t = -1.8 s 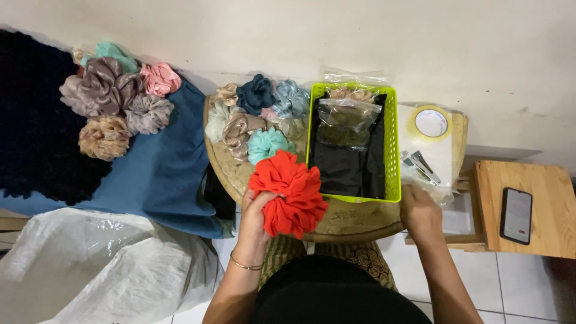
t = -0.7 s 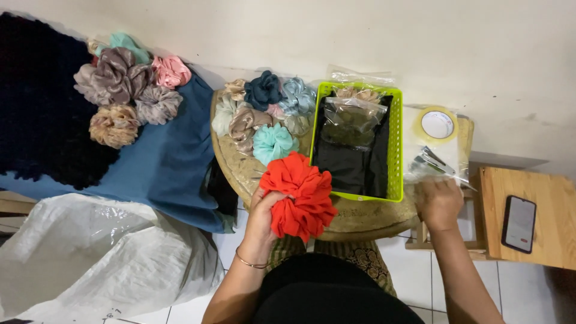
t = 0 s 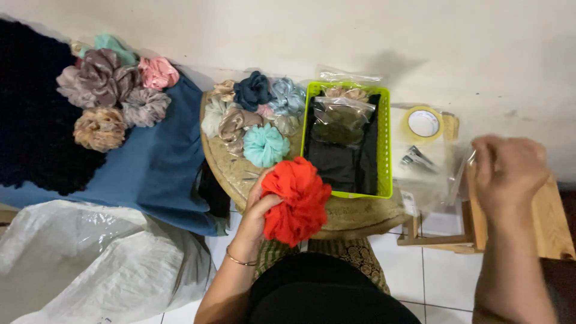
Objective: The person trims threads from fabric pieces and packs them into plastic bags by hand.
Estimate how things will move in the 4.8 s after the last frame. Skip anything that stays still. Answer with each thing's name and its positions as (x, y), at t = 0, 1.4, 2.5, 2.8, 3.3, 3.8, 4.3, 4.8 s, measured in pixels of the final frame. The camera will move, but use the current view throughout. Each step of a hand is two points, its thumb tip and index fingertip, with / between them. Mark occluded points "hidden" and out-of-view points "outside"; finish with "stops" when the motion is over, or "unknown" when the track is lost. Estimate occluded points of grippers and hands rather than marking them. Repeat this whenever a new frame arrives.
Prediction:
red fabric scrunchie: (295, 200) (334, 171) (365, 189) (351, 183) (339, 176) (333, 177) (349, 194) (352, 197)
clear plastic bag: (455, 178) (318, 131) (301, 139) (318, 170) (290, 167) (302, 149) (297, 143) (316, 141)
left hand: (281, 199)/(287, 170) (320, 154)/(330, 152) (323, 143)/(308, 142) (329, 177)/(327, 162) (313, 151)/(316, 147) (306, 152)/(298, 147) (290, 155)/(310, 134) (329, 174)/(344, 145)
right hand: (482, 149)/(480, 144) (302, 209)/(335, 153) (376, 217)/(351, 185) (377, 199)/(333, 179) (357, 193)/(337, 170) (346, 190)/(328, 177) (377, 204)/(345, 186) (350, 187)/(344, 183)

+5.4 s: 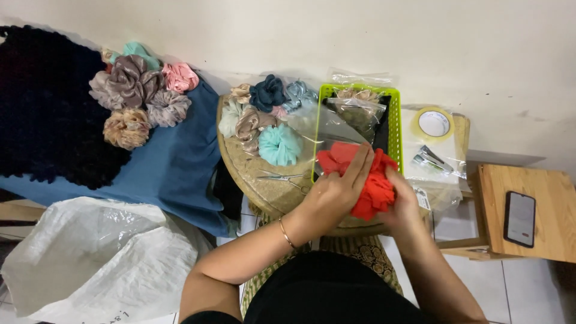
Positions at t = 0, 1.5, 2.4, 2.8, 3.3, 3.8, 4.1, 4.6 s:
red fabric scrunchie: (362, 178) (347, 170) (348, 167) (334, 170) (343, 169) (346, 172) stops
clear plastic bag: (326, 137) (342, 153) (338, 144) (337, 149) stops
left hand: (344, 178)/(371, 147) (343, 176)/(333, 154) (340, 184)/(332, 156) (353, 187)/(332, 159) (350, 186)/(335, 162) (354, 194)/(337, 165) (350, 190)/(332, 161) (352, 187)/(330, 156)
right hand: (385, 171)/(378, 161) (367, 165)/(365, 149) (371, 196)/(364, 191) (344, 184)/(354, 148) (360, 189)/(375, 156) (356, 199)/(357, 177) (357, 197)/(364, 166) (339, 199)/(361, 168)

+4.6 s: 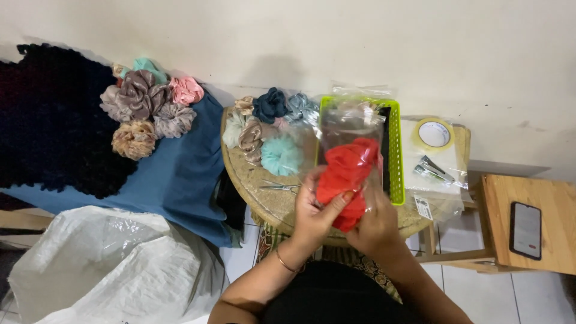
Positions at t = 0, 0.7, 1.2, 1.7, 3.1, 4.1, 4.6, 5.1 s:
red fabric scrunchie: (347, 180) (362, 169) (338, 184) (335, 186) (345, 178) (334, 192) (349, 189) (336, 202)
clear plastic bag: (340, 157) (353, 153) (335, 166) (321, 157) (336, 162) (329, 177) (347, 180) (340, 199)
left hand: (352, 193)/(331, 162) (378, 223)/(351, 164) (333, 183)/(332, 164) (319, 178)/(325, 161) (338, 197)/(338, 173) (314, 219)/(317, 159) (342, 240)/(349, 165) (323, 160)/(322, 169)
right hand: (340, 205)/(361, 175) (352, 210)/(344, 165) (330, 220)/(337, 186) (336, 224)/(342, 181) (327, 209)/(344, 185) (338, 229)/(356, 197) (333, 231)/(338, 198) (334, 239)/(324, 214)

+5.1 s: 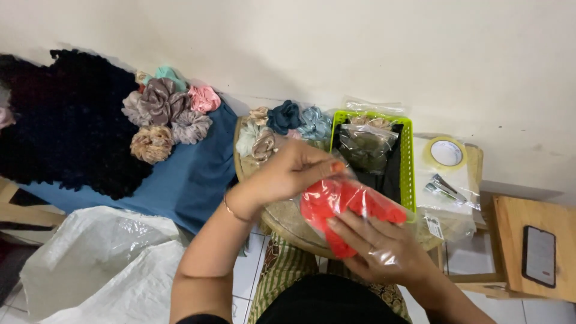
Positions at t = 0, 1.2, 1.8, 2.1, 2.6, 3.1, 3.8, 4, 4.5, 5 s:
red fabric scrunchie: (347, 210) (355, 174) (350, 176) (347, 175) (347, 174) (336, 175) (345, 176) (346, 177) (342, 183) (337, 182)
clear plastic bag: (351, 207) (358, 176) (354, 175) (353, 174) (350, 173) (342, 173) (348, 174) (350, 174) (348, 179) (349, 180)
left hand: (336, 168)/(334, 177) (352, 180)/(346, 161) (330, 170)/(335, 161) (343, 187)/(337, 165) (355, 208)/(345, 172) (338, 190)/(332, 169) (344, 197)/(341, 167) (350, 204)/(350, 182) (330, 184)/(343, 171) (339, 195)/(340, 176)
right hand: (342, 247)/(333, 222) (344, 209)/(356, 175) (355, 225)/(356, 199) (359, 220)/(352, 197) (354, 208)/(350, 195) (373, 218)/(365, 209) (348, 206)/(334, 191) (349, 202)/(333, 196) (365, 220)/(348, 201) (374, 214)/(365, 182)

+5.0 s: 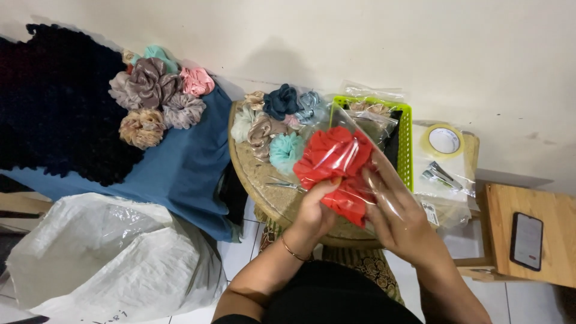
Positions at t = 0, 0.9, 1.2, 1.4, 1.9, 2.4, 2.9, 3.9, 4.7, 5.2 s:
red fabric scrunchie: (335, 171) (335, 169) (329, 162) (328, 162) (331, 160) (347, 171) (356, 167) (357, 178) stops
clear plastic bag: (347, 169) (344, 164) (337, 157) (336, 156) (339, 158) (346, 164) (357, 158) (359, 171) (358, 176) (360, 176)
left hand: (336, 185)/(336, 165) (323, 178)/(326, 158) (302, 165)/(308, 151) (305, 173)/(305, 155) (284, 194)/(308, 153) (332, 184)/(342, 137) (359, 162)/(353, 138) (346, 138)/(351, 136) (340, 148)/(351, 145) (340, 153)/(348, 153)
right hand: (373, 205)/(365, 172) (351, 210)/(346, 173) (388, 209)/(382, 201) (393, 207)/(398, 148) (371, 152)/(383, 105) (358, 144)/(326, 112) (376, 144)/(376, 122) (385, 146)/(386, 139) (393, 154)/(388, 150) (387, 155)/(394, 141)

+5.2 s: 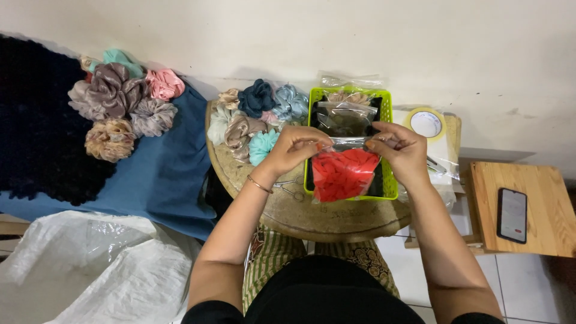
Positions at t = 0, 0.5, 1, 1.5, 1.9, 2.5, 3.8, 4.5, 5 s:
red fabric scrunchie: (344, 174) (342, 173) (341, 170) (337, 169) (336, 171) (332, 164) (337, 164) stops
clear plastic bag: (344, 168) (341, 169) (341, 167) (338, 166) (337, 168) (337, 161) stops
small metal stapler: (436, 165) (436, 165) (436, 165) (436, 165) (436, 165) (420, 153) (346, 151) (339, 150) (371, 125)
left hand: (321, 146)/(329, 146) (321, 145)/(329, 133) (317, 146)/(328, 144) (320, 143)/(330, 131) (333, 150)/(338, 147) (326, 144)/(334, 144) (337, 148)/(340, 147) (336, 155)/(335, 143) (345, 159)/(339, 146)
right hand: (369, 144)/(375, 129) (374, 144)/(371, 135) (375, 144)/(369, 142) (362, 149)/(360, 145) (360, 150)/(357, 148) (420, 160)/(424, 145) (349, 155)/(360, 144) (355, 151)/(358, 148) (347, 150)/(358, 148)

